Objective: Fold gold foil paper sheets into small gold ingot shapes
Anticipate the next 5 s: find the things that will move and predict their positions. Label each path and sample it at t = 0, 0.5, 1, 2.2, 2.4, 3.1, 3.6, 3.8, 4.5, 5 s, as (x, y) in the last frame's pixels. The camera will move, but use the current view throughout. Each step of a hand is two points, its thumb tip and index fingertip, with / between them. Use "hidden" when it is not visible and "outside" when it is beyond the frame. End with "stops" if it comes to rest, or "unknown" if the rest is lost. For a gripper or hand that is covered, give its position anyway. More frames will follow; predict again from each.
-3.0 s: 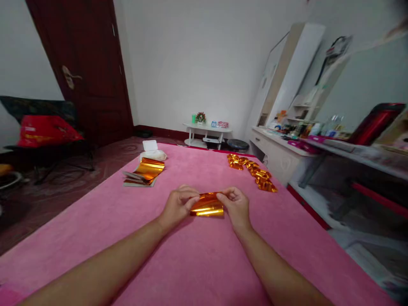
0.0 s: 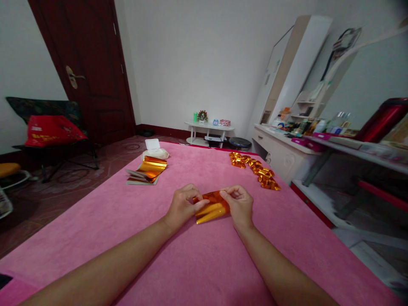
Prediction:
gold foil paper sheet: (212, 207) (211, 207) (208, 207) (207, 211) (206, 211) (207, 206) (206, 212) (204, 213) (208, 208) (210, 209)
left hand: (208, 199)/(203, 204) (205, 196)/(200, 194) (207, 197)/(210, 195) (206, 197)/(207, 199) (206, 197)/(206, 198) (203, 194)/(203, 197) (206, 199)/(207, 204) (206, 199)/(208, 204) (203, 195)/(204, 198) (204, 196)/(205, 201)
right hand: (222, 191)/(228, 194) (223, 190)/(228, 194) (219, 193)/(224, 196) (216, 196)/(215, 199) (215, 196)/(214, 200) (218, 195)/(217, 199) (215, 198)/(213, 200) (211, 200)/(209, 201) (219, 193)/(217, 194) (222, 193)/(219, 198)

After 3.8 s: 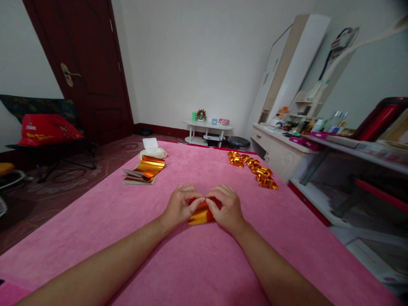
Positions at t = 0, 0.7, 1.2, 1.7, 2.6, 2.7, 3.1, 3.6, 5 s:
right hand: (209, 199)/(207, 200) (217, 193)/(215, 193) (219, 192)/(217, 197) (211, 197)/(211, 194) (208, 203)/(209, 207) (210, 201)/(212, 207) (218, 193)/(217, 200) (210, 197)/(209, 203) (209, 205)/(203, 207)

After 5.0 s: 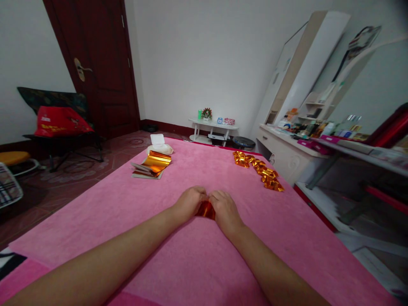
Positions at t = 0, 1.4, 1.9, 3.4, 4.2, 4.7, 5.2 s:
gold foil paper sheet: (206, 209) (213, 209) (209, 209) (211, 205) (207, 197) stops
left hand: (205, 202)/(211, 206) (201, 214)/(204, 211) (196, 205)/(200, 208) (206, 189)/(204, 181) (209, 193)/(206, 193) (208, 185)/(206, 190) (207, 184)/(203, 188)
right hand: (214, 202)/(208, 204) (186, 221)/(205, 193) (209, 231)/(221, 201) (221, 218)/(229, 204) (219, 194)/(222, 193) (220, 189)/(219, 194) (220, 189)/(218, 191)

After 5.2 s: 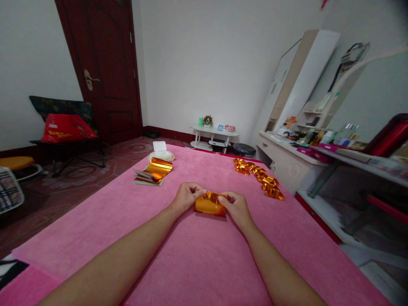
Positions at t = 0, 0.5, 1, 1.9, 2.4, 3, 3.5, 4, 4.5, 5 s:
gold foil paper sheet: (210, 204) (209, 208) (208, 205) (219, 186) (212, 189) (212, 194) (203, 179) (215, 183) (216, 206) (213, 195)
left hand: (207, 192)/(204, 196) (209, 194)/(207, 198) (206, 190)/(204, 193) (192, 175)/(191, 184) (205, 186)/(204, 186) (201, 189)/(201, 190) (195, 184)/(202, 182) (208, 193)/(217, 189) (215, 202)/(208, 172) (212, 196)/(208, 181)
right hand: (220, 197)/(218, 199) (222, 201)/(217, 203) (219, 197)/(216, 200) (233, 188)/(231, 188) (234, 185)/(228, 184) (231, 185)/(227, 182) (220, 188)/(215, 188) (221, 193)/(224, 185) (225, 203)/(219, 197) (231, 183)/(221, 187)

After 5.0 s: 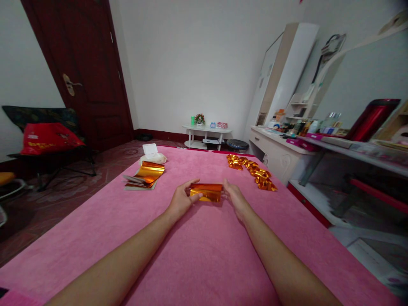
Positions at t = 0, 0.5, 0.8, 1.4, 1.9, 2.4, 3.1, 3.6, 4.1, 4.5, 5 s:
gold foil paper sheet: (206, 193) (206, 193) (209, 191) (212, 192) (206, 193) (208, 197) (211, 216) (211, 215) (211, 212) (208, 210) (208, 208)
left hand: (204, 194)/(200, 180) (203, 195)/(198, 178) (203, 192)/(201, 181) (198, 187)/(206, 185) (198, 187)/(197, 176) (203, 193)/(202, 180) (204, 210)/(206, 186) (206, 208)/(208, 207) (196, 228)/(210, 211) (205, 234)/(212, 213) (203, 218)/(209, 217)
right hand: (222, 179)/(213, 185) (213, 194)/(214, 183) (218, 191)/(217, 186) (224, 188)/(222, 186) (219, 193)/(217, 193) (220, 182)/(218, 181) (219, 210)/(223, 205) (225, 212)/(213, 207) (230, 222)/(218, 205) (224, 219)/(217, 215) (223, 219)/(218, 218)

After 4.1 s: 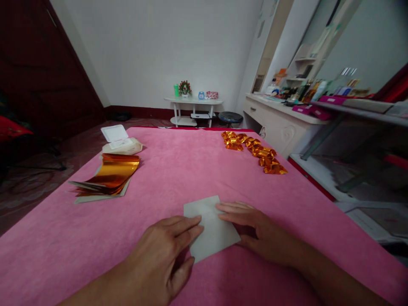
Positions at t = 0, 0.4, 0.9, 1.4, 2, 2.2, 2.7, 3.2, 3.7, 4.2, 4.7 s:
gold foil paper sheet: (210, 227) (206, 224) (206, 221) (207, 214) (207, 217) (207, 215) (206, 217) (200, 207) (193, 186) (191, 183) (196, 183)
left hand: (189, 259)/(208, 228) (205, 271)/(212, 233) (198, 241)/(207, 236) (197, 225)/(197, 234) (193, 226)/(185, 238) (191, 223)/(186, 235) (191, 225)/(188, 204) (195, 214)/(193, 189) (197, 186)/(198, 184) (195, 187)/(180, 163) (189, 184)/(167, 156)
right hand: (238, 236)/(219, 216) (230, 235)/(219, 230) (228, 234)/(221, 233) (228, 223)/(222, 224) (224, 219)/(230, 223) (225, 219)/(231, 224) (224, 218)/(228, 213) (212, 210)/(222, 206) (206, 185)/(212, 180) (204, 187)/(204, 180) (205, 187)/(207, 188)

